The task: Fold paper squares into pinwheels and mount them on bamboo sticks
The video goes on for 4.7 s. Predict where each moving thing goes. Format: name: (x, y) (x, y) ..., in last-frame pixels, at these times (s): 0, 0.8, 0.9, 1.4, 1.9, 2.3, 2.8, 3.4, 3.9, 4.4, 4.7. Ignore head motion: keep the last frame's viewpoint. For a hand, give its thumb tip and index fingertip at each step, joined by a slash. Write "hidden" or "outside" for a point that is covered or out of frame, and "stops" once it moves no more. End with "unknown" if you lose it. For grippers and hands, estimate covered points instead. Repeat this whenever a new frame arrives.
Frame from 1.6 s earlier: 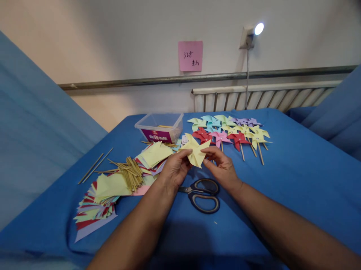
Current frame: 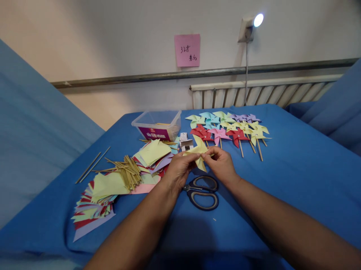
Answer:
pale yellow paper pinwheel: (200, 153) (202, 156) (201, 154) (201, 155) (179, 140) (175, 138) (174, 138) (175, 137) (181, 139) (184, 141) (185, 141)
left hand: (202, 156)/(197, 155) (203, 158)/(200, 153) (203, 157)/(201, 152) (202, 159)/(199, 157) (181, 142)/(177, 140) (175, 140)/(172, 139) (175, 141)/(172, 139) (175, 140)/(171, 140) (183, 141)/(178, 141) (185, 143)/(182, 140) (187, 143)/(183, 141)
right hand: (202, 154)/(205, 158) (202, 154)/(207, 148) (202, 154)/(207, 148) (202, 155)/(206, 148) (211, 144)/(211, 144) (194, 154)/(191, 154) unknown

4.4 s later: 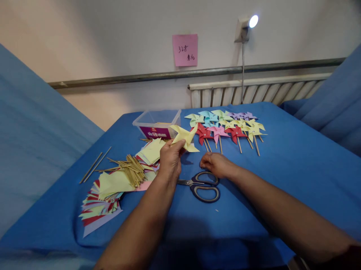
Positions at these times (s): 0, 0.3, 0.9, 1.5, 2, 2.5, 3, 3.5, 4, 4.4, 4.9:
right hand: (204, 165)/(202, 168) (203, 167)/(201, 169) (201, 165)/(199, 165) (206, 162)/(202, 162) (203, 164)/(200, 163) (202, 162)/(200, 161) (201, 161)/(202, 163) (201, 160)/(200, 162) (201, 160)/(201, 160) stops

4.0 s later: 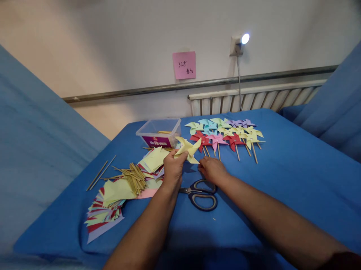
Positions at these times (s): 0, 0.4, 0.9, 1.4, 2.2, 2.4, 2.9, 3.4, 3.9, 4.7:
pale yellow paper pinwheel: (188, 149) (189, 150) (190, 151) (191, 151) (200, 155) (200, 155) (200, 155) (202, 156) stops
left hand: (190, 152)/(185, 150) (190, 153)/(186, 151) (191, 153)/(187, 150) (192, 154)/(188, 152) (200, 159)/(198, 158) (201, 159)/(199, 158) (201, 160)/(201, 159) (203, 161)/(201, 160) (202, 161)/(201, 159) (200, 163)/(200, 161)
right hand: (200, 167)/(200, 168) (199, 166)/(200, 168) (200, 167)/(202, 168) (208, 155)/(207, 155) (205, 159)/(203, 159) (205, 159)/(204, 160) (204, 159)/(204, 160) (203, 160)/(204, 150) (203, 159)/(204, 160) (202, 161)/(201, 160)

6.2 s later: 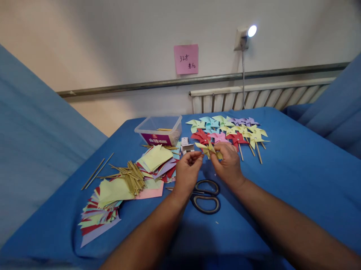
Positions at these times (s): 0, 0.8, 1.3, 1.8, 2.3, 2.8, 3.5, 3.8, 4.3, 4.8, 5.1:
pale yellow paper pinwheel: (210, 150) (194, 150) (188, 149) (154, 140) (156, 141) (157, 141) (164, 140) (160, 140) (192, 150) (186, 148) (193, 149)
bamboo stick: hidden hidden hidden hidden hidden (173, 150) (191, 158) (188, 164) (206, 156) (206, 171) (202, 175)
left hand: (203, 157)/(201, 153) (198, 153)/(198, 153) (190, 150)/(188, 151) (155, 140)/(154, 144) (157, 141)/(157, 142) (159, 141)/(159, 142) (165, 142)/(163, 144) (161, 141)/(160, 143) (193, 152)/(192, 153) (188, 150)/(187, 153) (194, 152)/(194, 154)
right hand: (212, 152)/(212, 153) (199, 169)/(194, 154) (199, 173)/(192, 157) (195, 167)/(189, 165) (179, 155)/(175, 153) (181, 154)/(180, 153) (198, 165)/(203, 163) (199, 169)/(202, 164) (210, 149)/(212, 151) (207, 156)/(203, 157) (199, 163)/(200, 163)

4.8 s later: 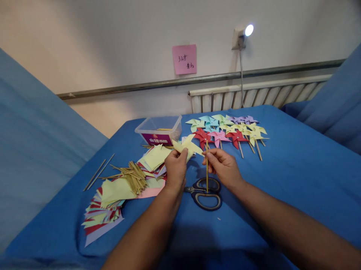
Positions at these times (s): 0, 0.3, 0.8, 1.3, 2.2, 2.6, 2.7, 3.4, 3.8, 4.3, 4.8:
pale yellow paper pinwheel: (187, 147) (193, 148) (196, 150) stops
bamboo stick: (207, 168) (203, 172) (201, 174) (199, 175) (199, 175) (199, 175) (199, 175) (199, 175) (199, 176) (200, 176) (203, 174)
left hand: (188, 148)/(188, 152) (194, 150)/(194, 152) (198, 152)/(195, 153) (197, 152)/(195, 156) stops
right hand: (207, 153)/(204, 155) (200, 160)/(200, 161) (199, 161)/(200, 163) (198, 163)/(199, 164) (197, 163)/(200, 166) (198, 163)/(201, 165) (198, 162)/(200, 165) (198, 163)/(200, 165) stops

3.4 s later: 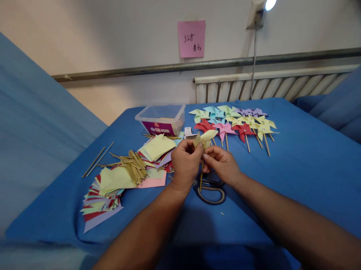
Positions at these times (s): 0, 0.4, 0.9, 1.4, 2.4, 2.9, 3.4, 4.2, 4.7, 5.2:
bamboo stick: (202, 168) (202, 168) (203, 168) (206, 167) (214, 166) (211, 168) (209, 168) (209, 167) (209, 167) (206, 167)
right hand: (202, 155)/(204, 157) (202, 155)/(204, 158) (202, 155)/(204, 159) (203, 157)/(205, 157) (206, 155)/(201, 146) (206, 152)/(205, 145) (205, 153)/(207, 146) (205, 153)/(208, 147) (206, 152)/(208, 147) (207, 152)/(207, 151)

